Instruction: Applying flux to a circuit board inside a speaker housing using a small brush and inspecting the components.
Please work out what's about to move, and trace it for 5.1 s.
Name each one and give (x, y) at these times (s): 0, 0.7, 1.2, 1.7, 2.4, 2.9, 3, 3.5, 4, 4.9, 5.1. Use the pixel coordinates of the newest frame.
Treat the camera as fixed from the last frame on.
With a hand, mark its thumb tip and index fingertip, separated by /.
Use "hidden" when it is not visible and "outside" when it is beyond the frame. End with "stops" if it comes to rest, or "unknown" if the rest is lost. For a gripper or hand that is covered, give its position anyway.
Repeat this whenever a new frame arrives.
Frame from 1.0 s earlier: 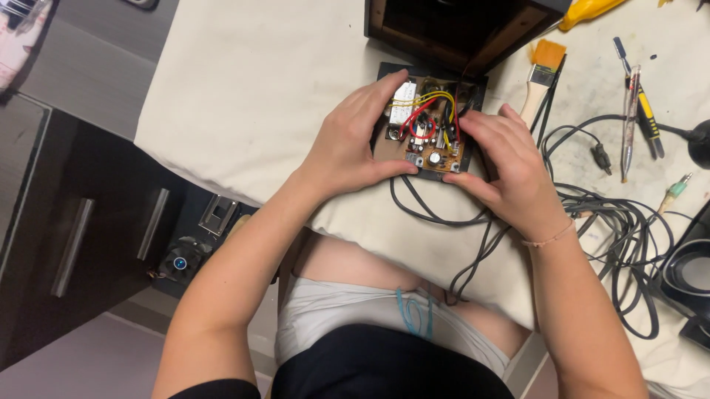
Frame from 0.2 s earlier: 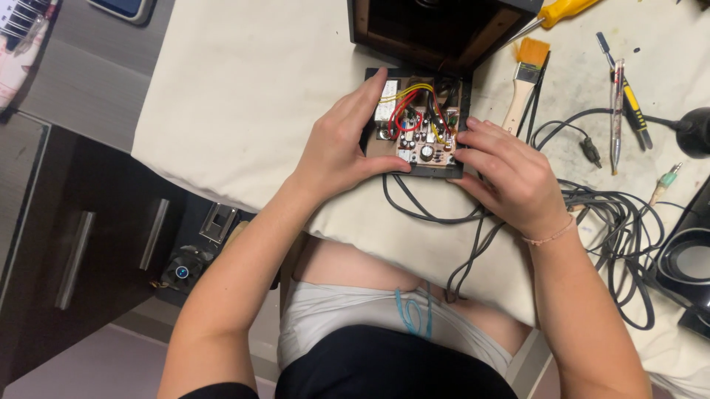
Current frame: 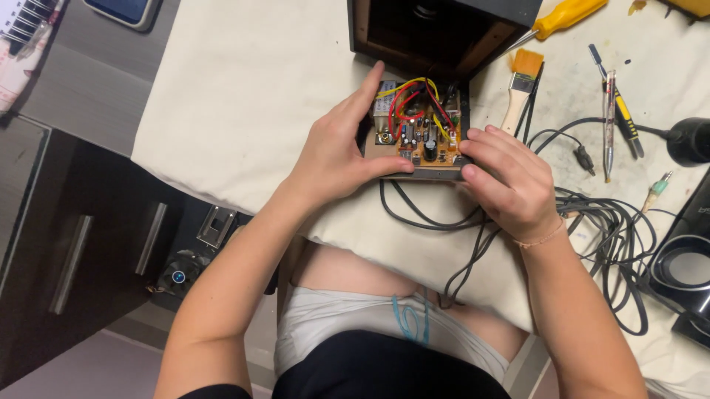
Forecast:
black speaker back panel with circuit board and cords: (417, 130) (415, 123) (412, 130) (410, 131) (414, 130) (414, 135) (409, 139) (411, 139) (412, 143) (417, 150) (420, 151)
left hand: (414, 167)/(380, 64) (415, 151)/(412, 124) (404, 152)/(408, 135) (397, 157)/(399, 147) (399, 161)/(401, 149) (400, 126)/(401, 106) (396, 115)/(387, 109) (400, 104)/(397, 105) (386, 92)/(401, 98) (391, 99)/(409, 103) (393, 97)/(411, 102)
right hand: (468, 182)/(467, 169) (464, 153)/(462, 135) (452, 166)/(459, 148) (459, 151)/(453, 144) (458, 145)/(448, 133) (472, 126)/(469, 126) (465, 123)/(459, 129) (467, 124)/(460, 127) (469, 128)/(462, 133) (477, 135)/(477, 154) (478, 138)/(478, 145)

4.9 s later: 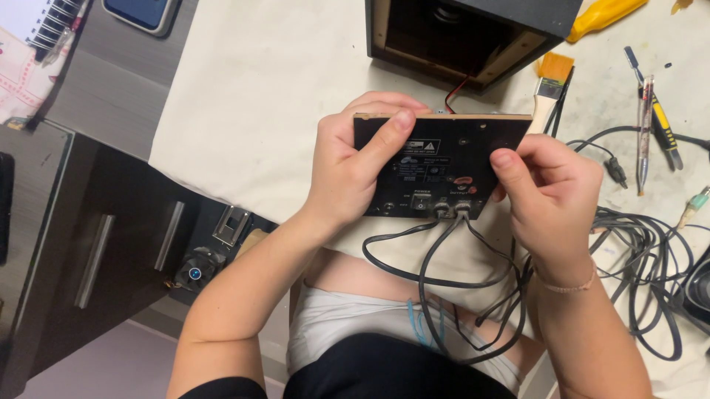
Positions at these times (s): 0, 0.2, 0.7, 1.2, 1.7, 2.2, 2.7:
black speaker back panel with circuit board and cords: (435, 165) (438, 167) (441, 171) (440, 174) (447, 168) (431, 182) (431, 191)
left hand: (409, 116)/(428, 119) (411, 115)/(430, 118) (418, 120)/(435, 120) (413, 113)/(429, 140) (448, 160)/(434, 130) (429, 194)/(421, 173) (414, 187)/(401, 198)
right hand: (499, 149)/(499, 168) (501, 153)/(500, 159) (502, 159)/(504, 155) (505, 164)/(505, 174) (507, 162)/(503, 166) (471, 182)/(470, 173) (484, 202)/(465, 192)

